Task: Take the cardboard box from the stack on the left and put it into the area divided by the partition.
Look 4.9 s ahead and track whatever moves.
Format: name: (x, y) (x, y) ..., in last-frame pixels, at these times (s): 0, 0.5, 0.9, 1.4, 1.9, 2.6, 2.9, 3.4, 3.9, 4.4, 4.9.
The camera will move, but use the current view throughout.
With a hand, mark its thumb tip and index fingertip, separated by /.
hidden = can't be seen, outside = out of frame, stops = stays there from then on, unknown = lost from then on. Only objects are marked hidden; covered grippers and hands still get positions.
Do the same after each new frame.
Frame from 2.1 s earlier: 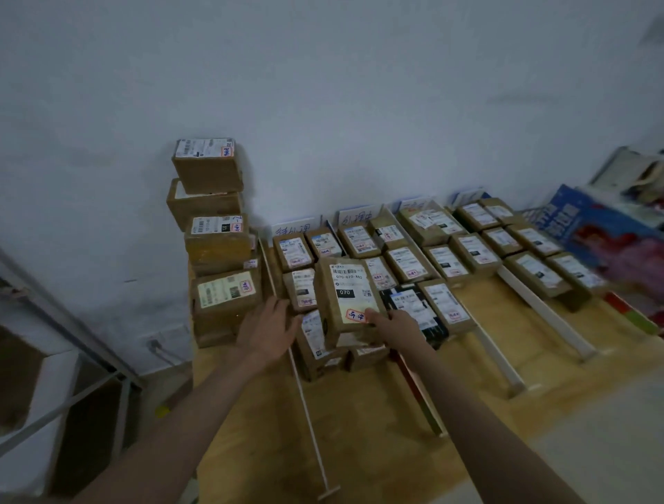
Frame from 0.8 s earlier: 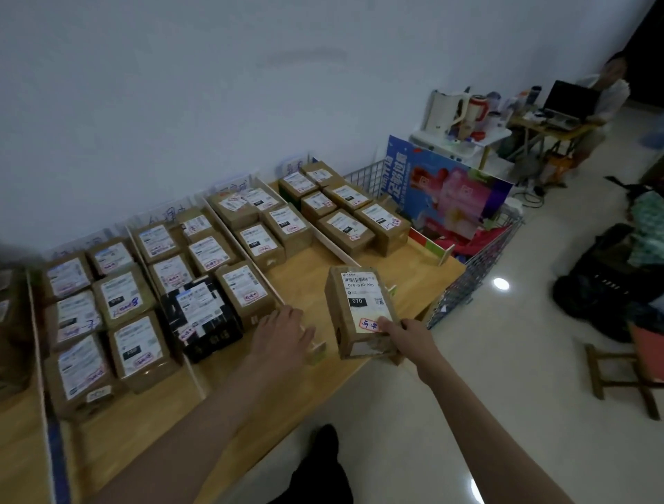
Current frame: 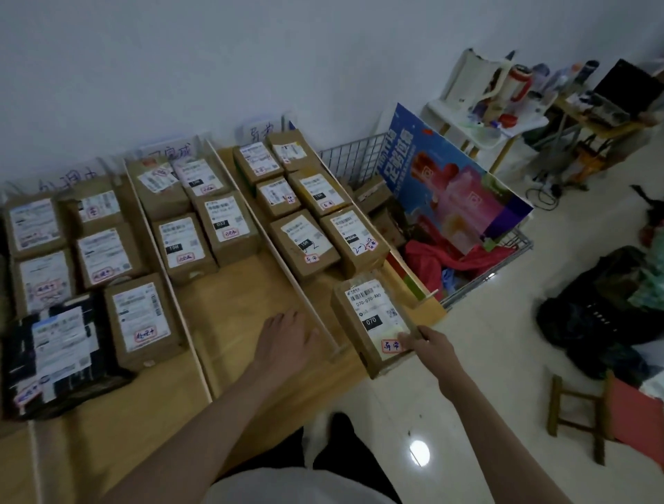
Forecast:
cardboard box with white 070 label: (373, 322) (372, 311) (358, 308) (346, 302) (335, 305) stops
left hand: (314, 326)/(302, 325) (329, 322)/(315, 318) (333, 330)/(315, 328) (329, 333)/(310, 330) (320, 329)/(304, 323) (326, 327)/(310, 327) (300, 306)/(278, 306) (132, 395)/(100, 390) outside outside outside
right hand: (400, 336)/(400, 338) (396, 314)/(395, 313) (383, 309)/(381, 307) (369, 309)/(371, 303) (354, 316)/(360, 307) (360, 300)/(365, 293) (343, 263)/(343, 253) (207, 326)/(197, 298) outside outside outside

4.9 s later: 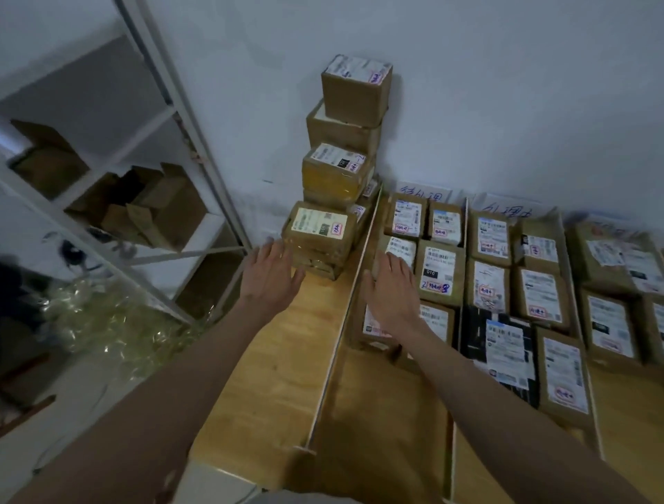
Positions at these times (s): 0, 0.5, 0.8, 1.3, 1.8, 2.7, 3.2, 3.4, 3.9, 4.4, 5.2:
yellow-taped cardboard box with 122 label: (335, 176) (335, 176) (337, 172) (337, 176) (382, 224) (499, 391) (521, 471) (505, 461) (479, 434) (489, 435) (489, 435)
left hand: (302, 265)/(291, 244) (312, 164)/(303, 153) (321, 160)/(312, 152) (323, 139)/(324, 131) (342, 196)/(344, 193) (425, 390)/(416, 377) (448, 458)/(437, 433) (440, 461)/(428, 435) (424, 459)/(412, 433) (401, 376)/(388, 359) (298, 154)/(292, 145)
right hand: (369, 270)/(380, 256) (356, 180)/(367, 177) (354, 166)/(358, 165) (348, 164)/(360, 184) (387, 222)/(388, 240) (526, 428)/(515, 427) outside outside/(523, 499) (502, 472)/(498, 473) (523, 392)/(536, 376) (372, 159)/(390, 156)

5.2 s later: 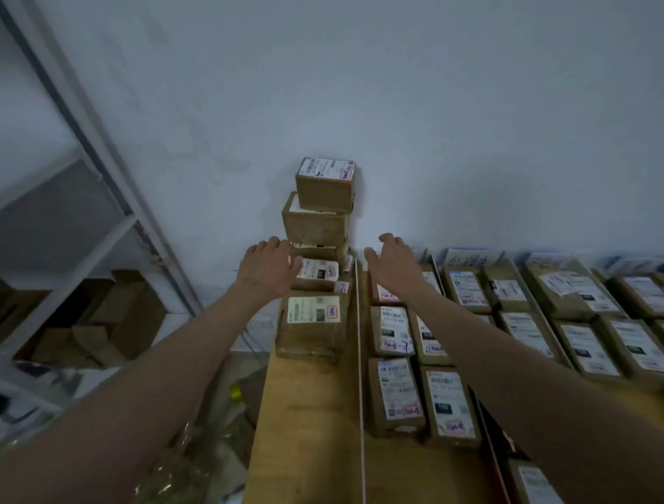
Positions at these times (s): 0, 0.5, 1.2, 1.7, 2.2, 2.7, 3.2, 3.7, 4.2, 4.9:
tall cardboard box with white barcode label: (326, 184) (328, 184) (335, 183) (351, 256) (400, 328) (437, 467) (409, 489) (400, 474) stops
left hand: (298, 254)/(286, 245) (301, 166)/(287, 166) (323, 163)/(312, 159) (344, 230)/(336, 217) (351, 326)/(344, 316) (367, 470)/(358, 445) (341, 481)/(332, 460) (344, 477)/(335, 456) (312, 399)/(303, 380) (290, 310)/(276, 309)
right hand: (369, 247)/(381, 241) (353, 165)/(360, 172) (346, 180)/(354, 193) (360, 256)/(359, 268) (414, 331)/(411, 343) (455, 488)/(449, 492) outside (409, 483)/(415, 490) (394, 393)/(405, 378) (337, 313)/(344, 311)

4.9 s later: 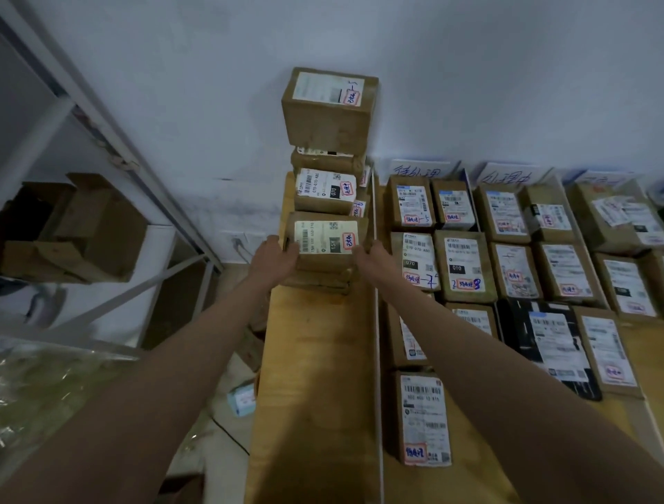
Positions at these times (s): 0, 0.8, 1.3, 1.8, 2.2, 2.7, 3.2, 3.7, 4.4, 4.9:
cardboard box with yellowish 150 label: (325, 243) (324, 268) (373, 307) (495, 367) (626, 442) outside outside outside outside outside
left hand: (297, 240)/(279, 237) (305, 238)/(291, 225) (339, 252)/(331, 248) (434, 359)/(418, 340) (539, 416)/(516, 380) outside/(651, 472) outside outside outside/(641, 375) outside/(636, 377)
right hand: (357, 246)/(364, 242) (348, 290)/(371, 286) (401, 321)/(391, 326) (541, 390)/(518, 393) outside/(638, 479) outside outside outside outside outside

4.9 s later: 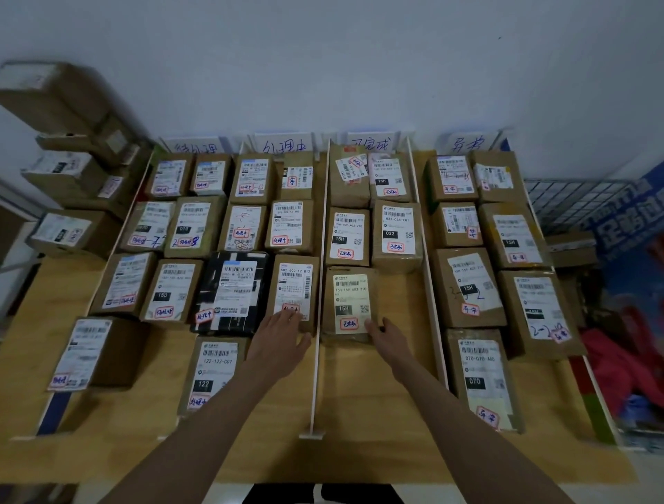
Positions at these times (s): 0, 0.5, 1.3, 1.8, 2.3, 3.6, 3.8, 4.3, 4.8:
flat cardboard box with 060 label: (73, 234) (73, 234) (73, 234) (73, 234) (73, 234) (64, 254) (72, 257) (66, 270) (25, 278)
left hand: (310, 331)/(300, 311) (276, 290)/(266, 273) outside outside outside (22, 245)/(17, 236) (35, 250)/(36, 247) (31, 257)/(25, 260) outside
right hand: (368, 320)/(373, 320) (360, 270)/(369, 254) (80, 350)/(105, 310) (28, 340)/(60, 305) (18, 292)/(49, 269) (31, 273)/(35, 264) (48, 274)/(66, 255) (50, 287)/(64, 271) (19, 280)/(40, 259)

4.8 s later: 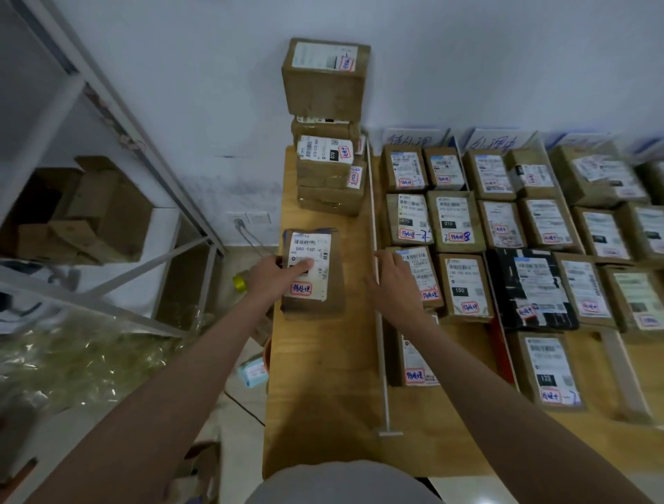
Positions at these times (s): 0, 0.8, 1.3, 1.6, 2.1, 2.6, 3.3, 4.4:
flat cardboard box with 060 label: (312, 270) (448, 302) (486, 354) (478, 353) (467, 365) (462, 364) (472, 358) (476, 364)
left hand: (311, 260)/(303, 265) (477, 307)/(452, 316) (523, 353)/(493, 355) (511, 354)/(479, 352) (492, 365)/(455, 345) (477, 398)/(466, 336) (492, 393)/(478, 341) (321, 252)/(303, 234)
right hand: (369, 273)/(376, 251) (538, 314)/(540, 295) (590, 330)/(588, 313) (580, 327)/(578, 310) (572, 326)/(570, 312) (562, 327)/(559, 312) (577, 349)/(575, 330) (417, 255)/(418, 236)

